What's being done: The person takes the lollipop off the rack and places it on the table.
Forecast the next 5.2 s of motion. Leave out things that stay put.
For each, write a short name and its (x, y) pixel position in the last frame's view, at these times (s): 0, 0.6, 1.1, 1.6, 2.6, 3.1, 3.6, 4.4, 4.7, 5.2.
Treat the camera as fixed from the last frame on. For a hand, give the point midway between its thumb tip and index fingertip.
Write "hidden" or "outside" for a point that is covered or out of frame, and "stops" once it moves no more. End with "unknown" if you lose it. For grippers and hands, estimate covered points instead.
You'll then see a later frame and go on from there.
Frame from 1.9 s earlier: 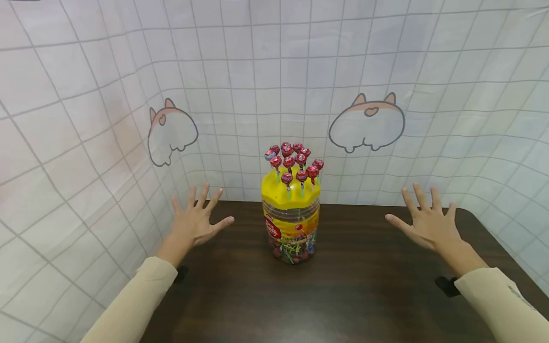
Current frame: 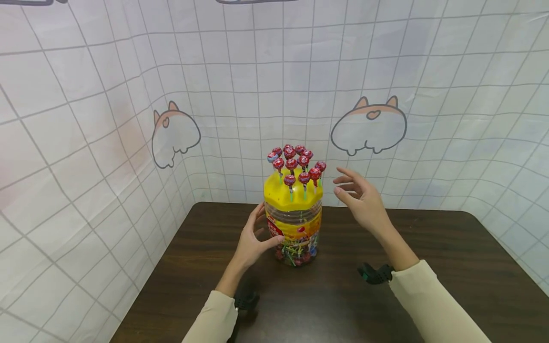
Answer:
dark red lollipop with green stick: (320, 168) (320, 168) (320, 169) (323, 163) (357, 194) (361, 207) (361, 217) (352, 226) (350, 226) (347, 225)
right hand: (332, 177) (321, 169) (316, 168) (319, 162) (351, 191) (355, 204) (355, 214) (348, 222) (346, 222) (343, 221)

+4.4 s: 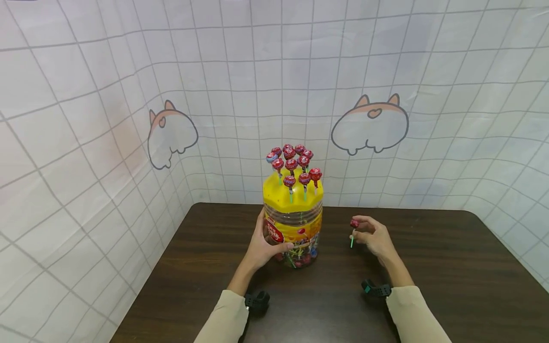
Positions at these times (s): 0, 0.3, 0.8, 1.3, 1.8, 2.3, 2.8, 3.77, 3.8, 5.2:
bright red lollipop with white stick: (315, 176) (315, 176) (315, 176) (315, 176) (315, 176) (315, 176) (315, 176) (316, 176) (316, 176) (336, 173)
right hand: (349, 223) (346, 223) (344, 222) (341, 223) (341, 225) (341, 225) (345, 211) (316, 176) (315, 176) (332, 172)

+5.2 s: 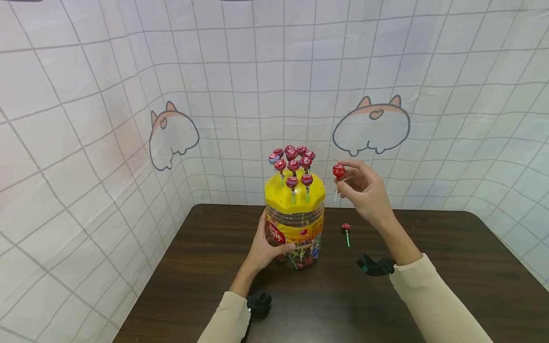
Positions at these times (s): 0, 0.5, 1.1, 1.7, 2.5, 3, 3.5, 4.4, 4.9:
bright red lollipop with white stick: (338, 174) (349, 184) (356, 198) (359, 212) (356, 226) (356, 227) (355, 228) (352, 230) (351, 232)
right hand: (334, 173) (345, 183) (351, 195) (354, 210) (351, 223) (351, 225) (350, 226) (349, 227) (351, 208)

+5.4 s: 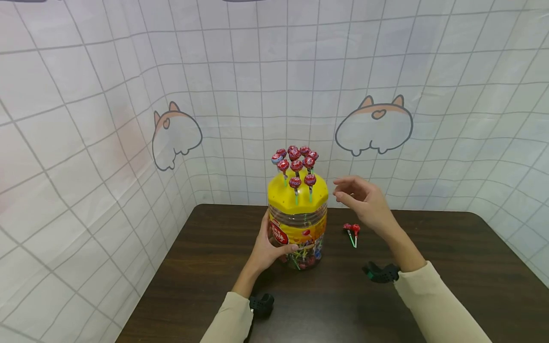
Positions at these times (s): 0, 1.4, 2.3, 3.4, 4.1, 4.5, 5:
dark red lollipop with green stick: (310, 181) (312, 176) (345, 195) (374, 203) (374, 219) (370, 228) (368, 233)
right hand: (332, 189) (310, 177) (340, 193) (367, 201) (365, 217) (364, 225) (362, 230)

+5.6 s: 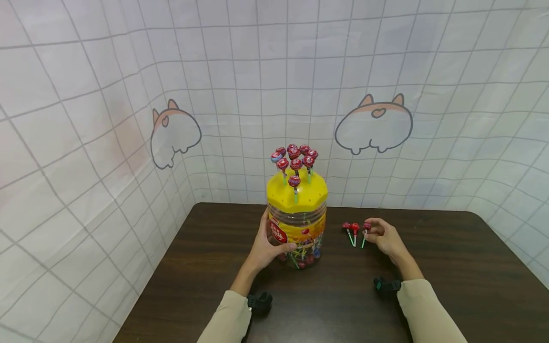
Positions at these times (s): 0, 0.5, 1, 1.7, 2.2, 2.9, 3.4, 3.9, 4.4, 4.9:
dark red lollipop with green stick: (294, 183) (294, 183) (294, 183) (294, 183) (294, 183) (295, 183) (298, 179) (319, 179) (346, 197) (364, 202)
right hand: (360, 226) (359, 227) (358, 228) (362, 223) (340, 193) (296, 183) (296, 178) (315, 179) (341, 195) (357, 199)

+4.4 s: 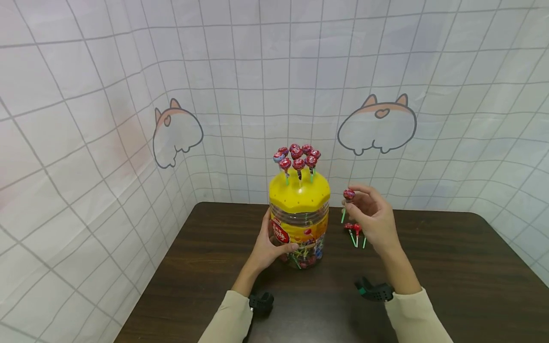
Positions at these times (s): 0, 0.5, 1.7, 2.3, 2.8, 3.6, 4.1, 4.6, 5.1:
dark red lollipop with green stick: (348, 197) (367, 202) (380, 222) (380, 232) (379, 232) (376, 232) stops
right hand: (343, 196) (359, 200) (372, 219) (373, 227) (372, 229) (370, 230) (369, 230) (375, 222) (342, 195)

